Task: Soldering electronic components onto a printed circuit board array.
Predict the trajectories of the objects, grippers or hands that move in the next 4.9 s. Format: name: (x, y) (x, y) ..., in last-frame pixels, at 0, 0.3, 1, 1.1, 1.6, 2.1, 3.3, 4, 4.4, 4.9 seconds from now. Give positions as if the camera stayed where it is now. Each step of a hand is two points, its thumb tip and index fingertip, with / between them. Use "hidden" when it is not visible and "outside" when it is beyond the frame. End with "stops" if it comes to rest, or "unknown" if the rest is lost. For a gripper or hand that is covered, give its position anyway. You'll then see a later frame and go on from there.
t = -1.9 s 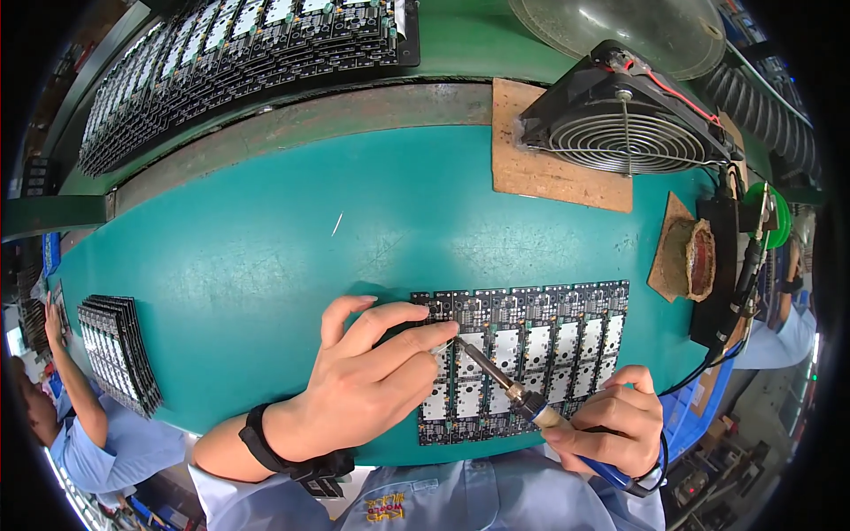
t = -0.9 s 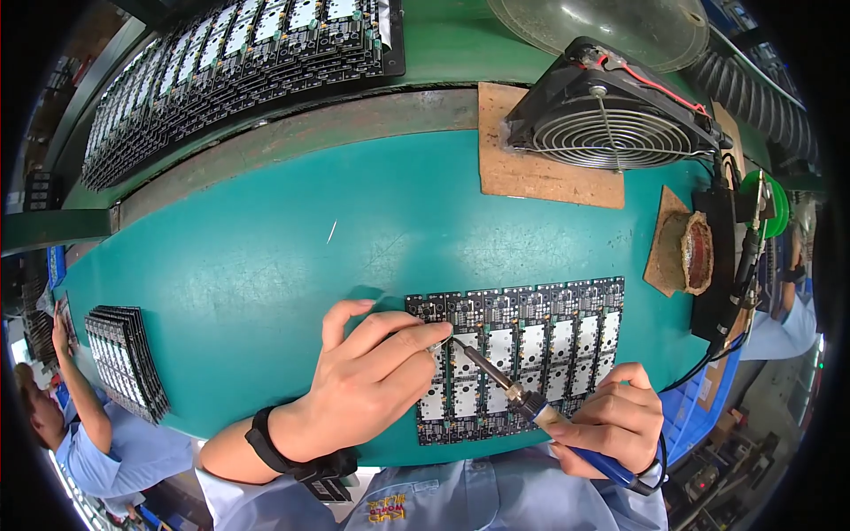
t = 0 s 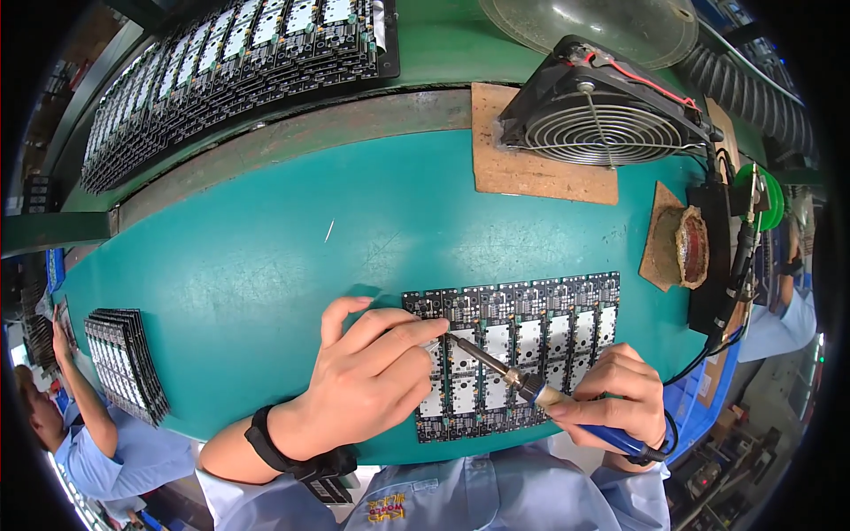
blue-handled soldering iron: (546, 397) (548, 390) (687, 343) (678, 359) (548, 419) (540, 412) (682, 359) (658, 341) (660, 340) (674, 318)
curved piece of solder wire: hidden hidden (434, 338) (430, 343) (433, 335) (437, 339) (404, 314) (341, 248) (305, 292) (305, 292)
left hand: (414, 360)/(409, 374) (413, 357)/(408, 371) (413, 348)/(410, 357) (411, 350)/(410, 357) (416, 342)/(416, 347) (417, 347)/(419, 348) (388, 319)/(383, 322) (312, 238)/(305, 228) (165, 389)/(153, 383) (113, 409)/(109, 401)
right hand: (549, 414)/(554, 412) (549, 407)/(557, 404) (669, 354)/(686, 341) (667, 378)/(682, 362) (541, 438)/(556, 423) (534, 430)/(539, 421) (648, 376)/(663, 368) (638, 345)/(649, 332) (642, 367)/(654, 353) (621, 362)/(633, 355)

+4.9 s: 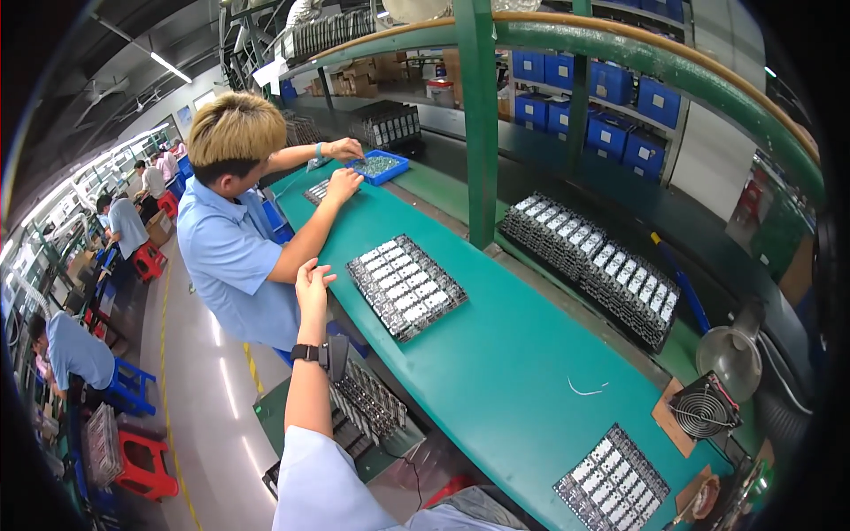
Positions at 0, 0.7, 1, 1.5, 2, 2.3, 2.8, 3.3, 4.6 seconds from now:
blue-handled soldering iron: (681, 515) (681, 522) (680, 522) (683, 517) outside outside outside stops
left hand: (318, 265)/(318, 259) (310, 265)/(320, 264) (312, 263)/(324, 264) (287, 276)/(303, 267) (289, 300)/(293, 288) (334, 316)/(339, 299) (598, 438)/(612, 435) (586, 438)/(594, 434) (580, 444)/(597, 433)

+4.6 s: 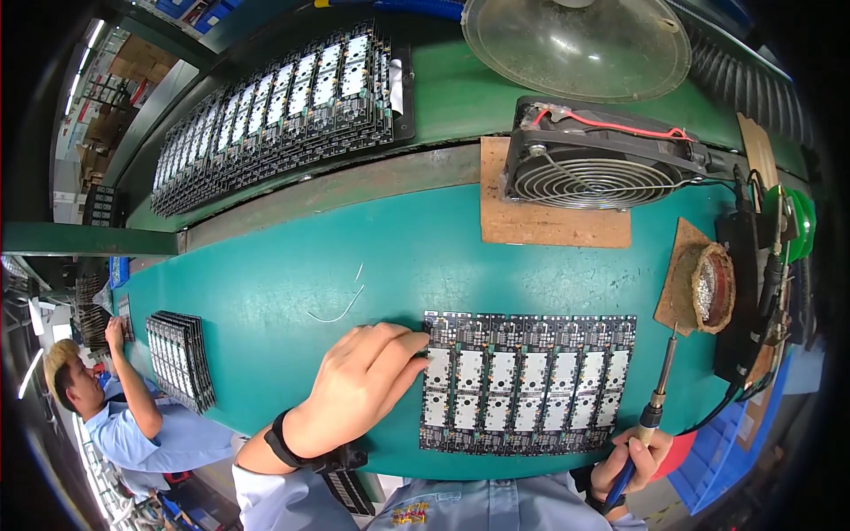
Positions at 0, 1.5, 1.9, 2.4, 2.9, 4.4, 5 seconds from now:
blue-handled soldering iron: (645, 430) (641, 431) (636, 422) (619, 413) (618, 416) (639, 453) (532, 437)
curved piece of solder wire: (339, 317) (339, 317) (339, 317) (339, 317) (339, 317) hidden (409, 353)
left hand: (415, 365)/(419, 343) (411, 389)/(422, 342) (417, 386)/(425, 338) (418, 385)/(424, 339) (414, 385)/(420, 338) (385, 350)/(382, 347) (409, 357)/(401, 357)
right hand: (616, 451)/(632, 440) (613, 450)/(628, 437) (605, 440)/(612, 429) (593, 419)/(591, 418) (596, 420)/(589, 419) (620, 486)/(649, 444) (538, 461)/(529, 440)

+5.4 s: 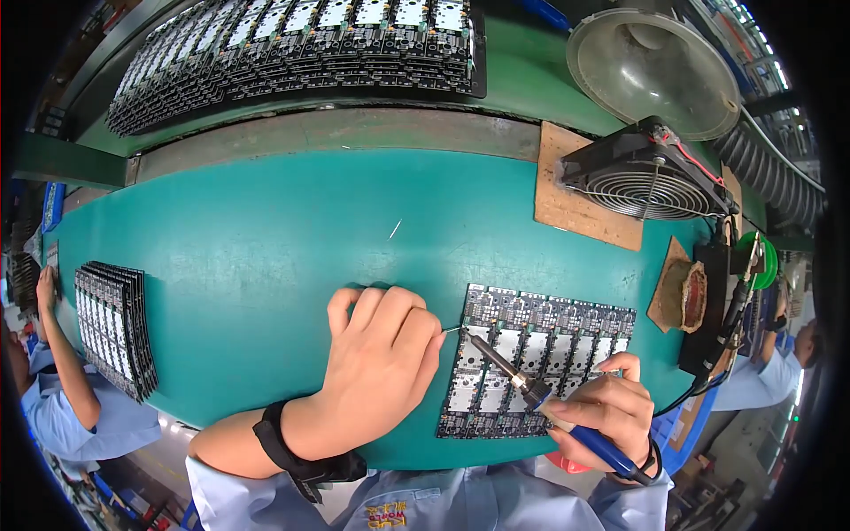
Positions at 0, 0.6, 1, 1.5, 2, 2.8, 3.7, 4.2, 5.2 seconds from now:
blue-handled soldering iron: (551, 405) (547, 404) (551, 416) (556, 403) (551, 404) (635, 409) (593, 420) (557, 405) (550, 407)
right hand: (553, 430)/(553, 408) (545, 420)/(543, 414) (549, 428)/(551, 421) (554, 423)/(552, 408) (552, 426)/(548, 408) (610, 435)/(626, 417) (591, 444)/(619, 409) (548, 436)/(563, 411) (541, 436)/(548, 423)

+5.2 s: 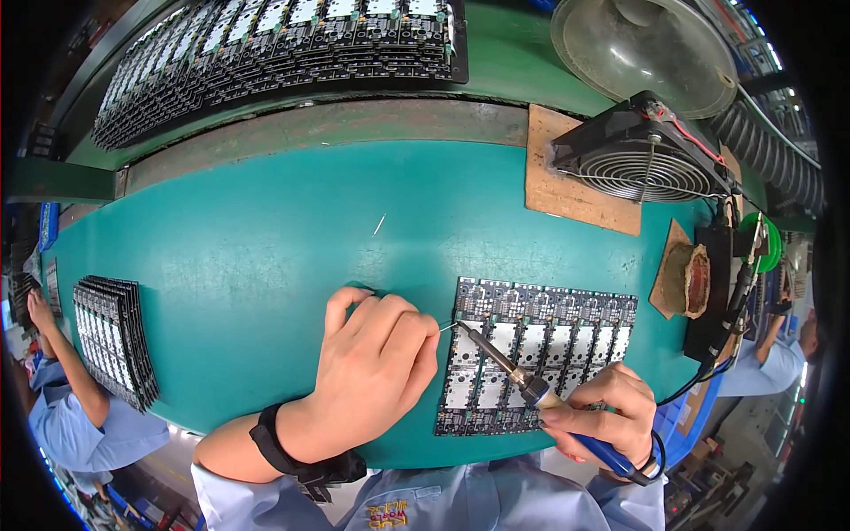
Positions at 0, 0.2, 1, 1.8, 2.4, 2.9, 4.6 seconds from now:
blue-handled soldering iron: (550, 402) (549, 413) (551, 400) (548, 401) (674, 368) (671, 371) (656, 376)
curved piece of solder wire: (444, 328) (444, 330) (447, 326) (443, 324) (441, 324) (409, 315) hidden
right hand: (542, 431)/(548, 419) (544, 435)/(550, 423) (542, 434)/(554, 409) (544, 429)/(546, 412) (653, 392)/(674, 369) (658, 389)/(674, 366) (656, 395)/(659, 375)

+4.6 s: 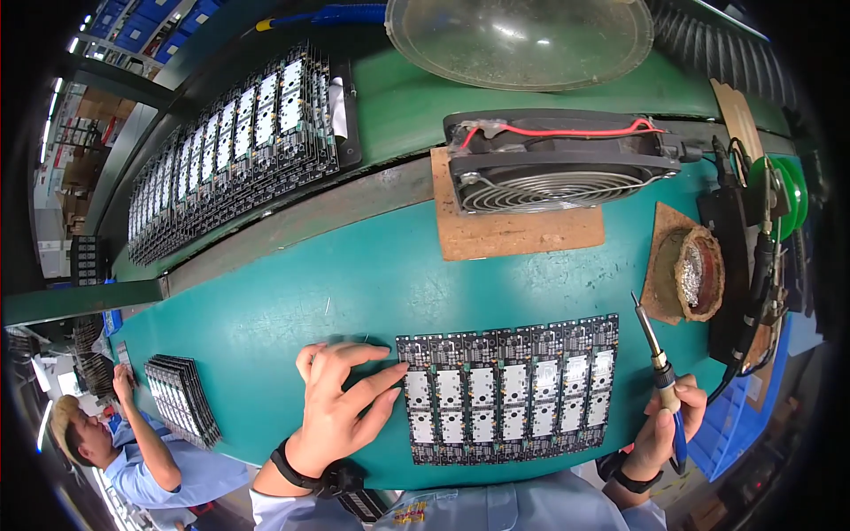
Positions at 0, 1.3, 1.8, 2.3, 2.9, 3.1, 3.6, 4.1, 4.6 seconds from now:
blue-handled soldering iron: (668, 392) (660, 382) (666, 377) (665, 371) (672, 371) (680, 368) (677, 367) (678, 367) (683, 360)
black and white circuit board panel: (511, 396) (511, 396) (511, 396) (508, 380) (514, 395) (522, 406) (533, 454) (545, 446) (545, 467)
curved piece of solder wire: hidden (353, 334) (361, 342) hidden hidden hidden (355, 360) stops
left hand: (387, 393)/(399, 372) (332, 340)/(338, 337) (354, 350)/(351, 341) (458, 363)/(440, 304) (458, 380)/(440, 328) (455, 401)/(433, 359) (459, 476)/(436, 472) (478, 501)/(473, 499) (495, 478)/(487, 469)
right hand: (663, 417)/(676, 388) (653, 403)/(665, 374) (658, 398)/(669, 369) (656, 392)/(668, 366) (664, 393)/(673, 364) (672, 393)/(682, 361) (672, 390)/(680, 359) (674, 390)/(683, 356) (686, 376)/(692, 346)

